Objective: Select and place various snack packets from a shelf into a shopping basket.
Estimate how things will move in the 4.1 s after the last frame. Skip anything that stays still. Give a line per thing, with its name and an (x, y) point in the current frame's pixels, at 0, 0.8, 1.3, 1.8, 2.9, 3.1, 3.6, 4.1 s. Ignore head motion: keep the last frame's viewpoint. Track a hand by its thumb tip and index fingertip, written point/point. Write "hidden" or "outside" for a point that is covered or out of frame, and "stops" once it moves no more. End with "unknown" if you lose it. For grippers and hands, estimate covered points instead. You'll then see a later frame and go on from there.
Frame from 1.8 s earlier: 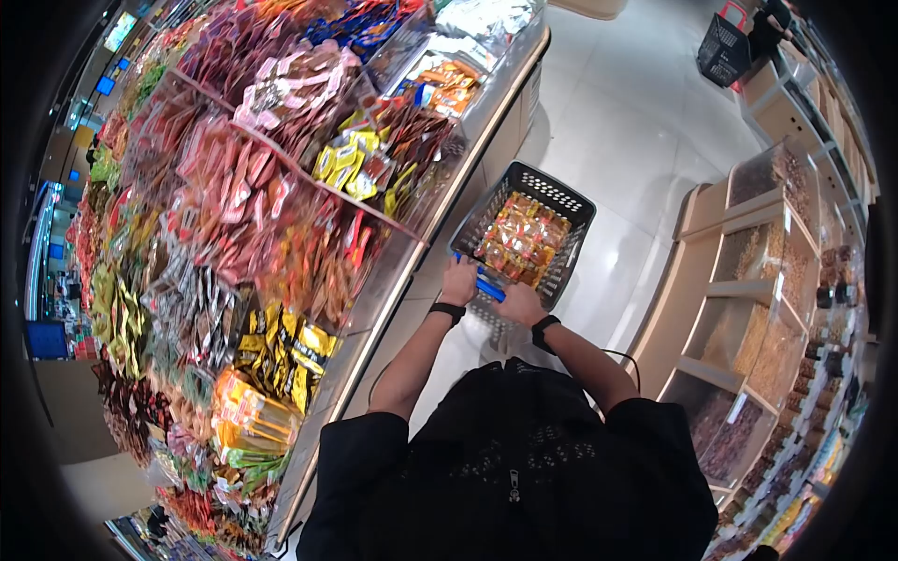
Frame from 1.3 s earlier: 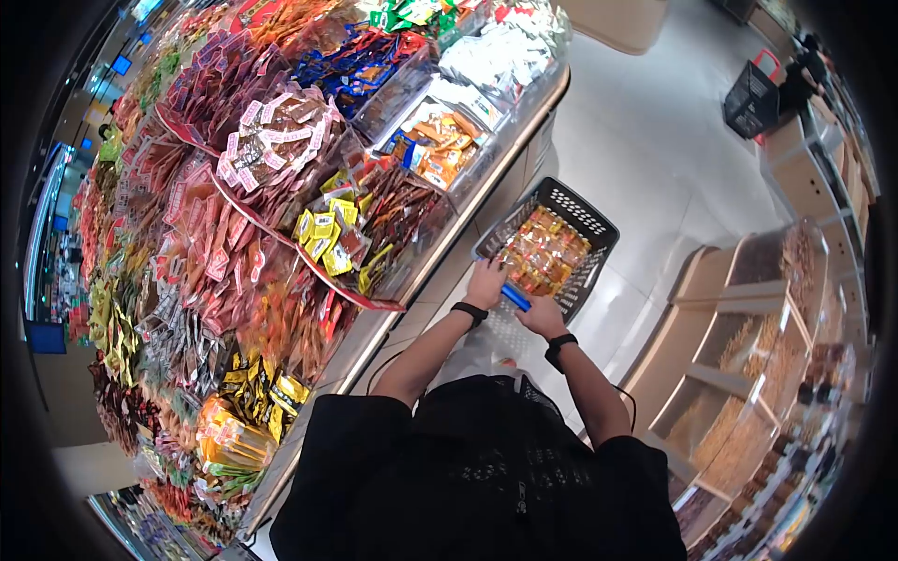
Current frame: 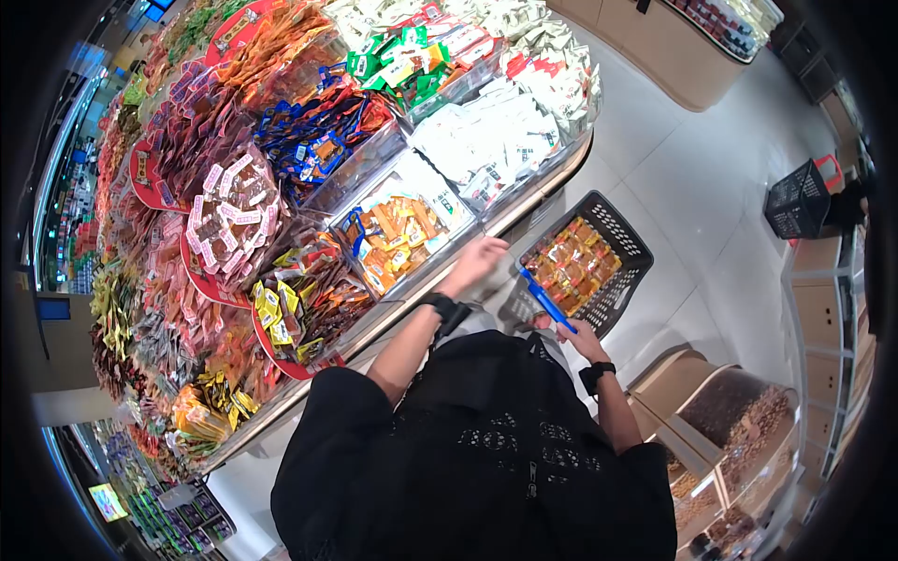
white snack packet with green mark (大面筋): (441, 203) (432, 197) (530, 204) (550, 208) (443, 205) stops
white snack packet (小面筋): hidden hidden hidden hidden hidden (486, 183) (468, 181) (526, 190)
left hand: (501, 249)/(503, 242) (433, 198)/(424, 194) (517, 194)/(520, 181) (537, 197)/(542, 184) (440, 214)/(435, 212) (435, 212)/(423, 202) (454, 192)/(446, 178) (509, 195)/(516, 192)
right hand: (559, 322)/(559, 332) (567, 264)/(570, 270) (540, 206)/(535, 201) (563, 211)/(555, 208) (498, 200)/(501, 193) (491, 186)/(492, 167) (478, 170)/(488, 172) (539, 204)/(539, 193)

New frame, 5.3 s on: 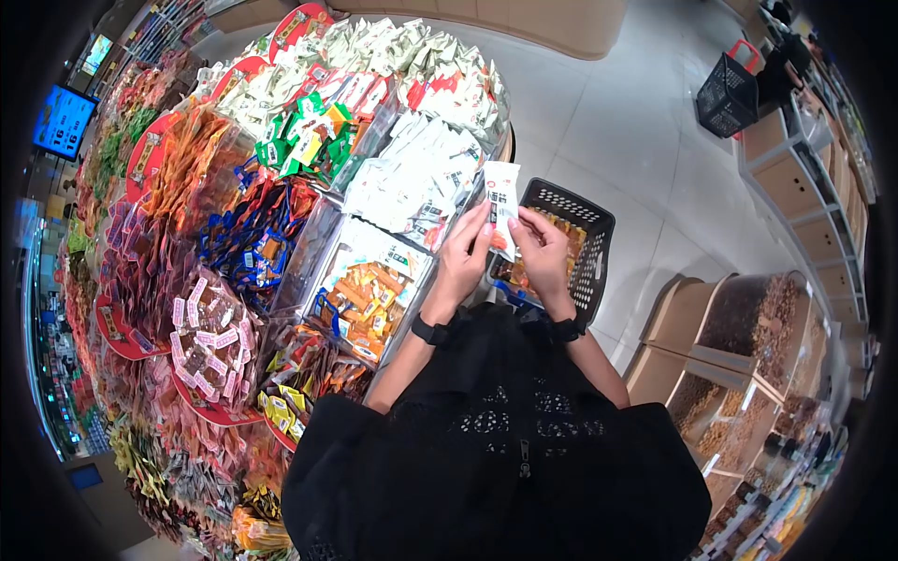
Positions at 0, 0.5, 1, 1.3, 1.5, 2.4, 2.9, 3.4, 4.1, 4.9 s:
white snack packet (小面筋): (501, 210) (487, 210) (506, 215) (546, 227) (558, 242) (534, 215) stops
white snack packet (小面筋): hidden hidden hidden hidden hidden hidden hidden (416, 195) (598, 197) (608, 187)
left hand: (490, 224)/(486, 200) (470, 220)/(486, 204) (488, 223)/(505, 211) (533, 237)/(536, 219) (548, 250)/(546, 231) (530, 210)/(524, 211) (529, 197)/(536, 200) (427, 200)/(415, 187) (605, 158)/(603, 151) (599, 168)/(598, 165)
right hand: (514, 221)/(512, 207) (506, 229)/(515, 203) (517, 235)/(525, 216) (541, 239)/(543, 232) (561, 242)/(559, 241) (538, 224)/(539, 225) (589, 231)/(584, 229) (584, 201)/(576, 200) (610, 211)/(603, 197) (619, 205)/(611, 200)

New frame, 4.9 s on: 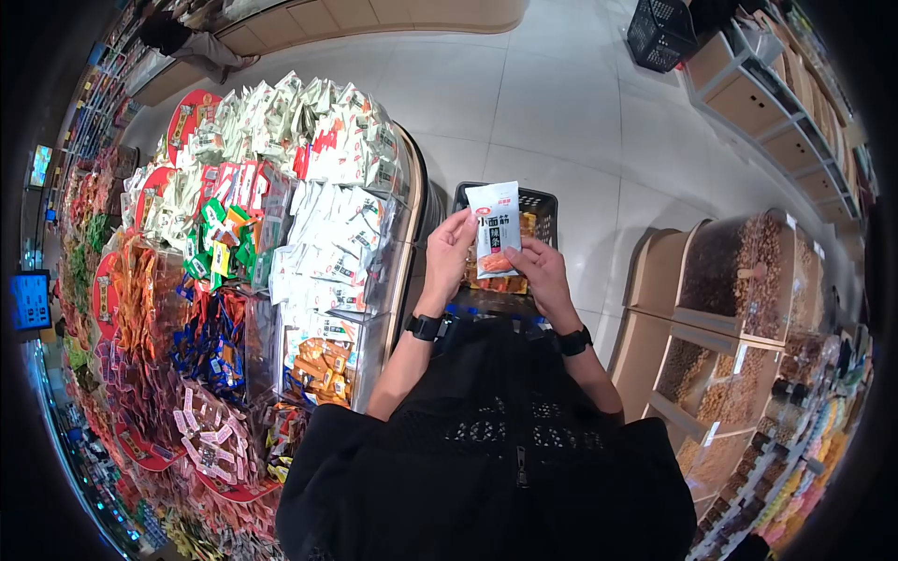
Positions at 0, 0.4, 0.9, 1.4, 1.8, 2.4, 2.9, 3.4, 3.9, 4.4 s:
white snack packet (小面筋): (495, 230) (500, 224) (497, 228) (466, 288) (392, 386) (358, 449) (364, 445) (364, 422) (459, 283) (485, 249)
left hand: (476, 216)/(480, 206) (482, 226)/(487, 218) (478, 228)/(483, 220) (450, 305)/(444, 290) (408, 399)/(407, 377) (352, 465)/(358, 445) (359, 461)/(366, 440) (379, 445)/(350, 428) (457, 297)/(454, 281) (480, 252)/(475, 251)
right hand: (511, 249)/(504, 241) (513, 244)/(508, 236) (511, 246)/(505, 238) (489, 295)/(480, 281) (433, 407)/(419, 398) (376, 448)/(367, 435) (383, 445)/(373, 432) (384, 425)/(378, 412) (478, 288)/(478, 274) (488, 246)/(489, 247)

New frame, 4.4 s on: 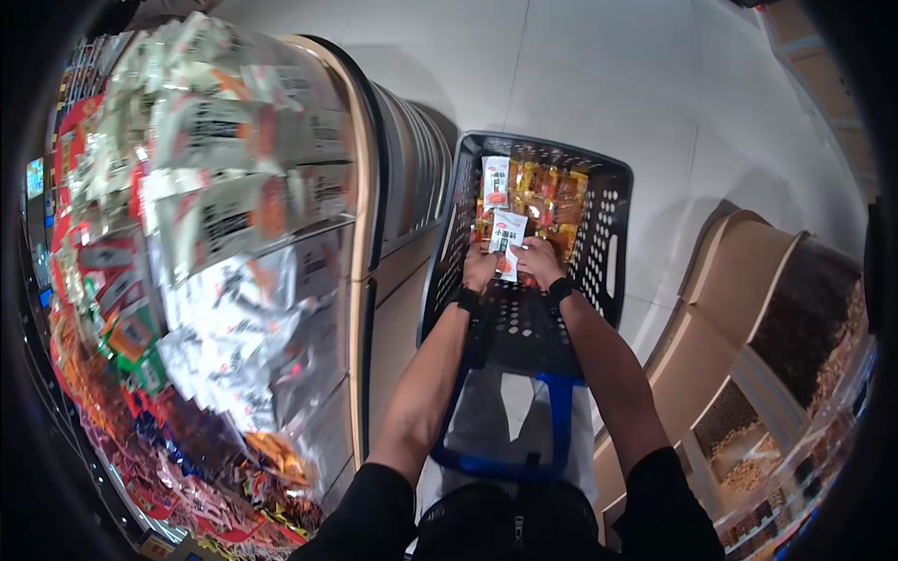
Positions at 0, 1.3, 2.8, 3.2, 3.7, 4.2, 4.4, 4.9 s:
white snack packet (小面筋): (507, 244) (483, 215) hidden hidden hidden hidden hidden hidden
white snack packet (小面筋): hidden hidden (204, 462) outside outside outside outside outside
left hand: (499, 248)/(491, 242) (486, 236)/(488, 235) (240, 501)/(235, 477) outside outside outside outside outside/(239, 560)
right hand: (511, 243)/(514, 243) (520, 221)/(522, 220) (199, 468)/(200, 453) outside/(191, 550) outside outside outside outside

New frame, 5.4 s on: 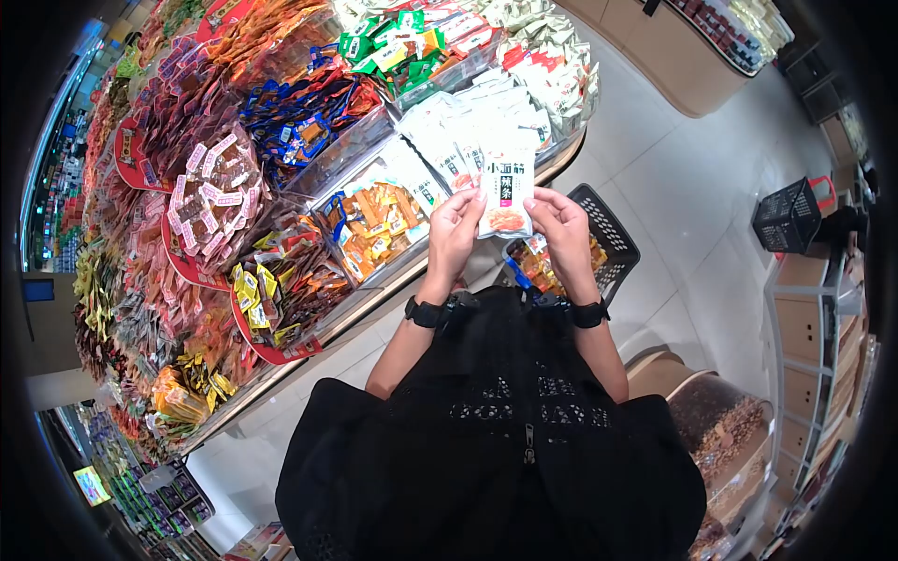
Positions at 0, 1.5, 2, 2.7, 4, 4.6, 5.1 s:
white snack packet (小面筋): (507, 184) (506, 194) (511, 196) (512, 197) (571, 242) (535, 248) (550, 213)
left hand: (481, 194)/(490, 190) (490, 197)/(503, 183) (497, 198)/(505, 180) (498, 199)/(505, 181) (555, 249)/(553, 250) (529, 252)/(524, 260) (566, 220)/(573, 223)
right hand: (531, 199)/(524, 187) (530, 198)/(528, 184) (532, 201)/(530, 188) (533, 202)/(531, 190) (559, 253)/(557, 253) (521, 256)/(523, 261) (557, 252)/(551, 254)

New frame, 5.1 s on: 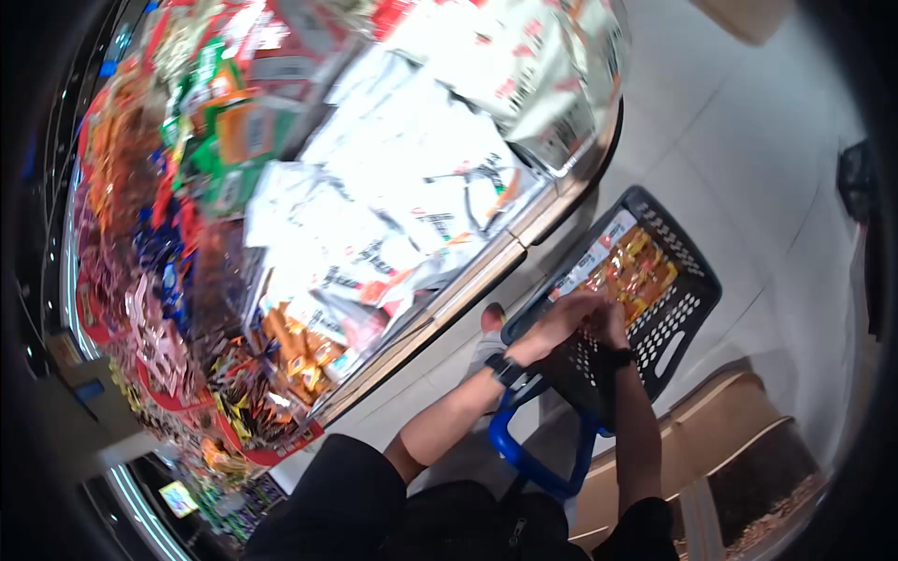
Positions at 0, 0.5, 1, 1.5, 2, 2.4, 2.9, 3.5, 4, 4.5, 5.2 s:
white snack packet (小面筋): hidden (310, 308) (381, 245) (240, 466) (283, 515) (271, 523) (270, 531) (278, 526) (276, 530) (276, 528) (260, 510)
left hand: (590, 301)/(606, 299) (358, 418)/(380, 408) (262, 428)/(280, 415) (223, 476)/(226, 446) (257, 505)/(273, 484) (237, 509)/(263, 488) (236, 516)/(261, 499) (242, 514)/(265, 492) (242, 514)/(268, 495) (244, 510)/(268, 492) (267, 509)/(278, 484)
right hand: (600, 297)/(590, 299) (327, 332)/(300, 306) (376, 268)/(393, 228) (238, 467)/(240, 439) (290, 550)/(297, 506) (287, 559)/(282, 518) outside/(281, 525) (295, 557)/(293, 521) outside/(284, 528) outside/(284, 526) (278, 556)/(271, 535)

